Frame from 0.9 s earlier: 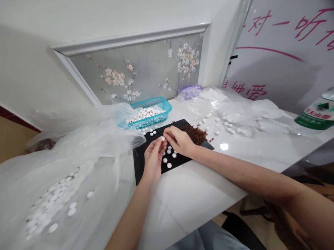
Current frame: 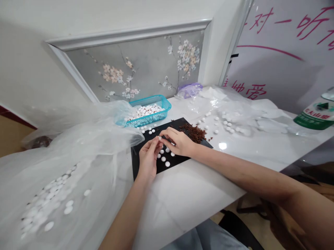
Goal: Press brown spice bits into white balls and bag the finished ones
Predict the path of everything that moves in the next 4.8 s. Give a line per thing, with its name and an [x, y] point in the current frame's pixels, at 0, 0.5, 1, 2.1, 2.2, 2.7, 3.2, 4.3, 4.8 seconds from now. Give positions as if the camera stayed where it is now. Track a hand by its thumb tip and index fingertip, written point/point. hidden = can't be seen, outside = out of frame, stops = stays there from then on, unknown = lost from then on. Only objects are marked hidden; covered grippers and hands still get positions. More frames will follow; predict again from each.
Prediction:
white ball: hidden hidden hidden [152, 136] [152, 136] [160, 131] [166, 132] stops
left hand: [159, 138]/[158, 139] [157, 137]/[156, 138] [154, 143]/[154, 142] [151, 138]/[154, 135] [153, 139]/[154, 137] [159, 132]/[160, 132] [163, 133]/[165, 133] stops
right hand: [163, 141]/[160, 139] [164, 137]/[163, 135] [183, 136]/[180, 136] [171, 126]/[169, 127] [171, 127]/[169, 127] [169, 126]/[169, 127] [168, 128]/[168, 131] [165, 136]/[164, 132] [165, 137]/[169, 138]

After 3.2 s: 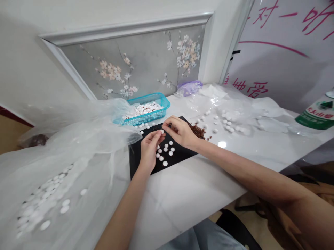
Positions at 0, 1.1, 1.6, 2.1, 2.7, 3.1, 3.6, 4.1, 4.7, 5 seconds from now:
white ball: [162, 131] [160, 131] [161, 132] [172, 119] [170, 136] stops
white ball: hidden hidden hidden hidden [144, 132] [144, 132] [150, 130] [164, 131] [162, 131] [161, 132]
left hand: [161, 132]/[162, 132] [160, 133]/[159, 131] [161, 134]/[161, 133] [153, 133]/[152, 133] [155, 139]/[157, 138] [151, 137]/[152, 134] [151, 133]/[151, 129] [164, 132]/[164, 130] [161, 132]/[161, 133] [160, 132]/[160, 133]
right hand: [165, 127]/[165, 130] [163, 135]/[161, 131] [162, 136]/[167, 137] [175, 121]/[175, 119] [182, 130]/[181, 132] [177, 125]/[175, 126] [171, 125]/[170, 126] [165, 125]/[166, 127] [164, 134]/[163, 129] [164, 133]/[163, 130]

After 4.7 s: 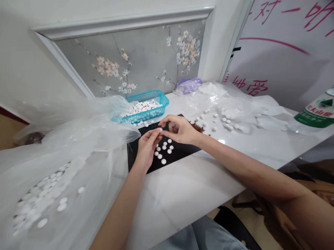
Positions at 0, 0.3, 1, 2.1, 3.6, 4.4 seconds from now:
white ball: [160, 129] [159, 130] [159, 130] [164, 138] hidden hidden
left hand: [159, 130]/[159, 131] [158, 130]/[159, 131] [158, 129]/[158, 131] [148, 134]/[151, 129] [160, 128]/[160, 131] [159, 128]/[159, 129]
right hand: [162, 132]/[161, 127] [162, 131]/[161, 128] [161, 131]/[160, 128] [174, 123]/[172, 126] [165, 125]/[163, 127] [163, 131]/[161, 129]

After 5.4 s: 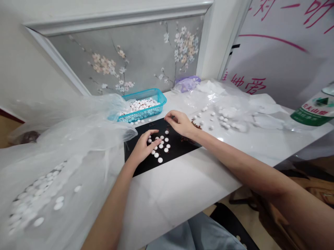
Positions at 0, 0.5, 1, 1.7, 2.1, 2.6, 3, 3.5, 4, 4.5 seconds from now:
handful of white balls: [160, 147] [164, 144] [165, 146] [154, 142] [141, 138] [129, 137] [130, 143] [130, 143] [135, 93] hidden
pair of white balls: hidden hidden hidden [160, 153] [160, 153] [151, 149] [153, 93] hidden hidden hidden
left hand: [161, 141]/[160, 133] [174, 144]/[171, 132] [175, 154]/[173, 144] [164, 136]/[160, 145] [141, 125]/[144, 133] [128, 124]/[133, 132] [132, 129]/[138, 136] [131, 128]/[138, 136] [145, 91]/[142, 99] [130, 91]/[131, 92]
right hand: [167, 119]/[167, 121] [170, 115]/[168, 117] [171, 113]/[169, 116] [171, 116]/[168, 119] [151, 162]/[154, 146] [148, 150]/[150, 150] [144, 88]/[147, 92] [158, 119]/[163, 129] [156, 166]/[165, 168] [156, 167]/[166, 168]

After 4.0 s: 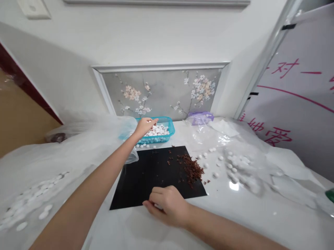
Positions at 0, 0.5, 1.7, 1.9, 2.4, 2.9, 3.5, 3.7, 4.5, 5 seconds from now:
white ball: hidden hidden hidden hidden hidden hidden [141, 144] [140, 144] [154, 160] [165, 173]
left hand: [158, 121]/[154, 127] [147, 118]/[147, 118] [149, 146]/[138, 145] [154, 143]/[142, 144] [157, 144]/[154, 144] [155, 141]/[154, 148] [145, 139]/[144, 146] [145, 139]/[144, 147] [147, 141]/[150, 143] [168, 174]/[165, 173]
right hand: [146, 204]/[155, 210] [146, 205]/[155, 210] [142, 212]/[151, 215] [138, 216]/[147, 216] [143, 203]/[153, 207] [161, 176]/[168, 182] [189, 164]/[186, 163] [189, 164]/[186, 165] [188, 157]/[183, 156] [182, 158]/[180, 158]

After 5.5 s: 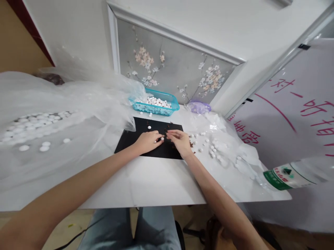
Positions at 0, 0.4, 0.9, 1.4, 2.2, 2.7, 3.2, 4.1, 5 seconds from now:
white ball: hidden hidden hidden hidden hidden hidden [160, 129] [163, 129] [165, 134]
left hand: [162, 141]/[163, 140] [164, 141]/[162, 142] [163, 142]/[162, 145] [163, 141]/[161, 144] [161, 139]/[163, 136] [160, 126]/[154, 138] [161, 130]/[160, 129] [164, 131]/[161, 130] [166, 136]/[164, 135]
right hand: [167, 135]/[168, 133] [165, 137]/[169, 134] [163, 138]/[167, 135] [162, 138]/[165, 137] [174, 147]/[173, 147] [172, 141]/[172, 142] [171, 132]/[171, 136] [161, 143]/[160, 144] [169, 134]/[169, 137]

